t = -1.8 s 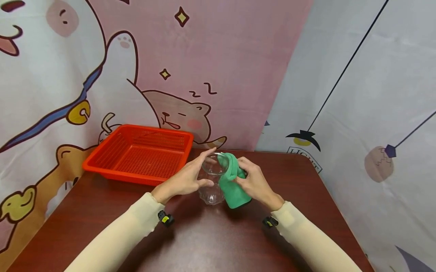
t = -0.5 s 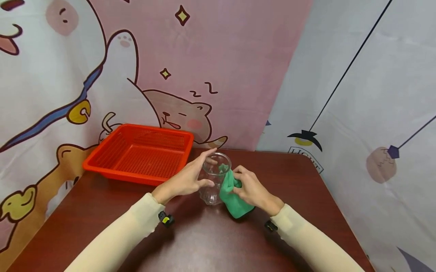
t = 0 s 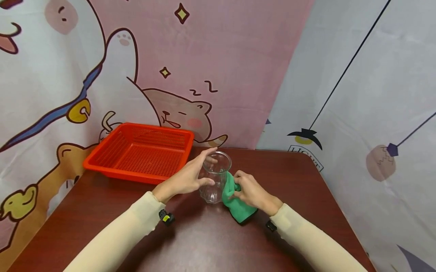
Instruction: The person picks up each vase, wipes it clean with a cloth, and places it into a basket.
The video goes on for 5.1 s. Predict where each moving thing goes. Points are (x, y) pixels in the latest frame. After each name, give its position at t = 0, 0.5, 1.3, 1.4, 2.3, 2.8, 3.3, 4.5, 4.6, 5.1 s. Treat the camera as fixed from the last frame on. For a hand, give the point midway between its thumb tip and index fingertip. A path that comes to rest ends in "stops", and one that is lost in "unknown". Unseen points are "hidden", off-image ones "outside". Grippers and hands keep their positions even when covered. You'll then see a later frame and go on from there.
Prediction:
green cloth: (236, 200) (236, 203) (236, 202) (236, 200) (233, 186) (231, 183) (230, 183) (234, 198) (235, 199) (237, 204)
right hand: (235, 193) (235, 196) (234, 190) (233, 188) (232, 175) (232, 171) (230, 172) (232, 183) (232, 185) (233, 192)

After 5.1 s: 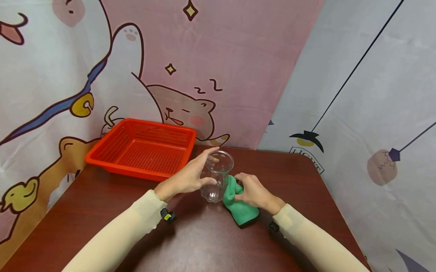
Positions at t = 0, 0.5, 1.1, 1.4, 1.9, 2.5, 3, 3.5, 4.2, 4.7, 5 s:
green cloth: (238, 203) (238, 204) (238, 205) (237, 204) (236, 198) (233, 187) (234, 183) (233, 183) (233, 186) (233, 191) (234, 195)
right hand: (234, 191) (235, 193) (234, 192) (233, 191) (233, 184) (233, 174) (236, 169) (236, 170) (234, 172) (232, 178) (231, 183)

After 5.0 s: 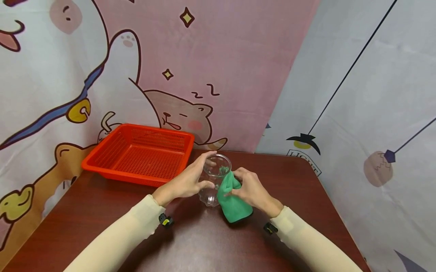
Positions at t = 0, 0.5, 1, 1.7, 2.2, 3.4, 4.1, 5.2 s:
green cloth: (232, 199) (234, 205) (236, 207) (235, 208) (236, 205) (233, 188) stops
right hand: (229, 186) (231, 196) (232, 199) (231, 199) (232, 196) (232, 173) (233, 173) (232, 177)

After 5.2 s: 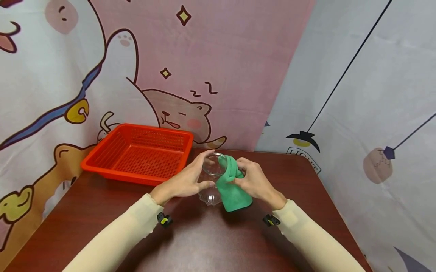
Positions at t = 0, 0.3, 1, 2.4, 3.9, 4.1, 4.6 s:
green cloth: (232, 186) (232, 188) (232, 196) (236, 206) (232, 189) (233, 185) (235, 183)
right hand: (231, 176) (230, 179) (230, 189) (230, 198) (229, 178) (231, 173) (232, 169)

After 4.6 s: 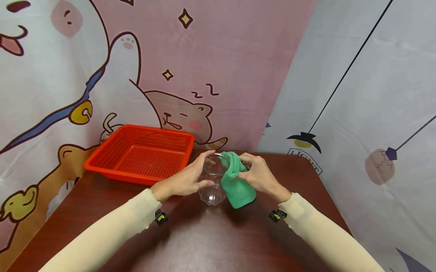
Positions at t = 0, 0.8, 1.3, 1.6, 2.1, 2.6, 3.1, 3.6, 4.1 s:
right hand: (233, 170) (237, 172) (242, 173) (243, 173) (242, 174) (242, 175) (240, 174) (236, 169) (233, 163)

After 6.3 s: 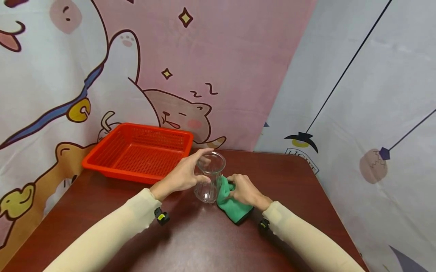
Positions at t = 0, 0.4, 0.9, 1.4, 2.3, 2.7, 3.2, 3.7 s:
green cloth: (232, 202) (232, 202) (231, 194) (229, 187) (230, 180) (225, 178) (224, 177) (226, 180)
right hand: (227, 191) (228, 191) (227, 181) (227, 173) (230, 165) (227, 164) (225, 161) (225, 168)

